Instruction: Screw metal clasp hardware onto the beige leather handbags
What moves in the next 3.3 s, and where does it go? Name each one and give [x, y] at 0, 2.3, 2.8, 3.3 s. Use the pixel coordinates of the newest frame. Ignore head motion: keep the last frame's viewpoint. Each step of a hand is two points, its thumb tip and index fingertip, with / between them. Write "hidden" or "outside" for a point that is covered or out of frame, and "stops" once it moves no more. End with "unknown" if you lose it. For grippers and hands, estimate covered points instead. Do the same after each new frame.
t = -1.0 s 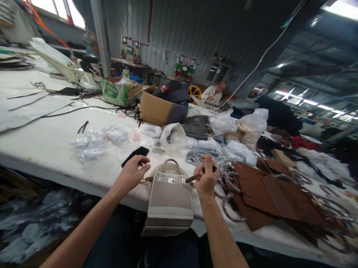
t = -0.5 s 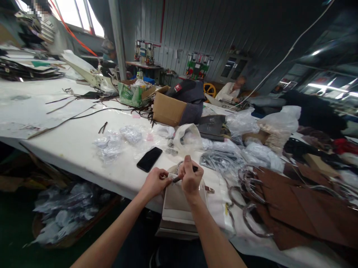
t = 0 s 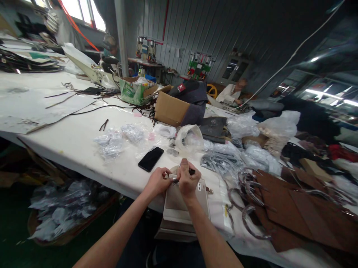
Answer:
dark metal hand tool: hidden [184, 164] [189, 174] [191, 169]

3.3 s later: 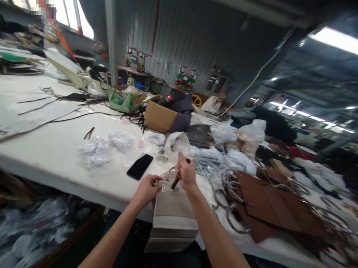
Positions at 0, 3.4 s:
beige leather handbag: [174, 210] [248, 156]
dark metal hand tool: [180, 174] [209, 185]

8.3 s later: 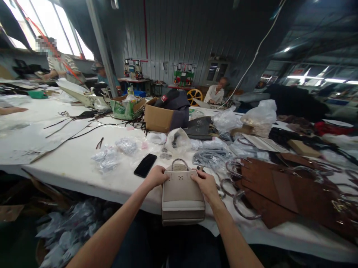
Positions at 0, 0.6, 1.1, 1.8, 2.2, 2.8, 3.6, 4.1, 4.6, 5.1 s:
beige leather handbag: [182, 195] [180, 198] [180, 198] [181, 196] [181, 196] [181, 194] [178, 193] [181, 196] [182, 202] [181, 203]
silver metal clasp: hidden hidden hidden hidden hidden hidden hidden [179, 149] [180, 178] [180, 178]
left hand: [166, 178]/[167, 179] [166, 176]/[168, 175] [167, 179]/[170, 173] [166, 179]/[166, 176] [166, 178]/[166, 176] [164, 178]/[169, 170] [165, 178]/[172, 176] stops
right hand: [193, 176]/[192, 170] [191, 177]/[191, 172] [192, 176]/[191, 171] [192, 175]/[190, 171] [191, 176]/[191, 171] [176, 154]/[173, 156] [168, 157]/[167, 157] [180, 152]/[178, 153] [183, 177]/[180, 178] [183, 176]/[181, 178]

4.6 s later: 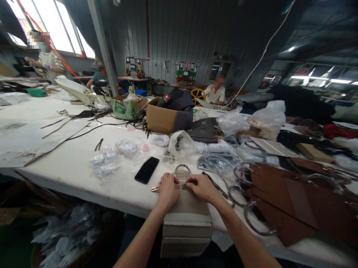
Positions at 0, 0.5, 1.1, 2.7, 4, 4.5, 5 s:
dark metal hand tool: [215, 184] [215, 184] [215, 184] [231, 184] hidden [198, 183] [190, 176]
left hand: [174, 186]/[176, 183] [174, 185]/[177, 183] [175, 185]/[177, 183] [180, 187]/[183, 184] [181, 185]/[185, 185] [180, 185]/[185, 185] [179, 187]/[181, 183]
right hand: [188, 185]/[185, 186] [189, 184]/[186, 186] [189, 184]/[185, 184] [230, 168]/[230, 169] unknown

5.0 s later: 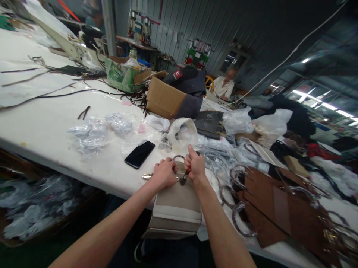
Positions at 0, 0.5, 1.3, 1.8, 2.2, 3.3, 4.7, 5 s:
dark metal hand tool: [190, 169] [192, 176] [190, 165] [195, 180] [191, 177] [192, 169] [210, 178] [208, 182]
right hand: [190, 142]/[194, 158] [195, 159]/[195, 175] [189, 139]/[193, 154] [198, 166]/[196, 182] [195, 156]/[194, 173] [197, 142]/[199, 159] [200, 155]/[204, 162] [202, 158]/[205, 163]

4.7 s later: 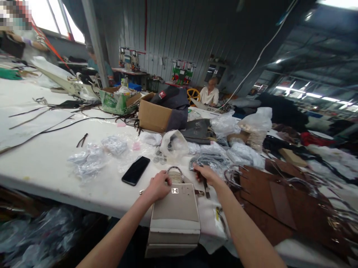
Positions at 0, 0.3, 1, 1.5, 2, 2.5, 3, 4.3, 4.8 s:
beige leather handbag: [175, 212] [175, 211] [177, 213] [176, 215] [175, 215] [184, 213] [183, 214] [170, 214] [171, 210]
silver metal clasp: [175, 191] [176, 189] [176, 190] [176, 192] [177, 192] [182, 192] [182, 193] [171, 192] [171, 191]
left hand: [168, 188]/[171, 185] [167, 189]/[170, 179] [161, 189]/[162, 185] [161, 189]/[162, 184] [161, 189]/[162, 185] [166, 191]/[167, 186] [168, 190]/[169, 188] [159, 189]/[158, 183] [158, 190]/[158, 186]
right hand: [192, 163]/[197, 170] [195, 166]/[198, 171] [191, 189]/[191, 189] [191, 193]/[187, 191] [190, 195]/[190, 194] [195, 193]/[192, 186] [197, 192]/[193, 186] [184, 195]/[184, 186] [223, 165]/[220, 165]

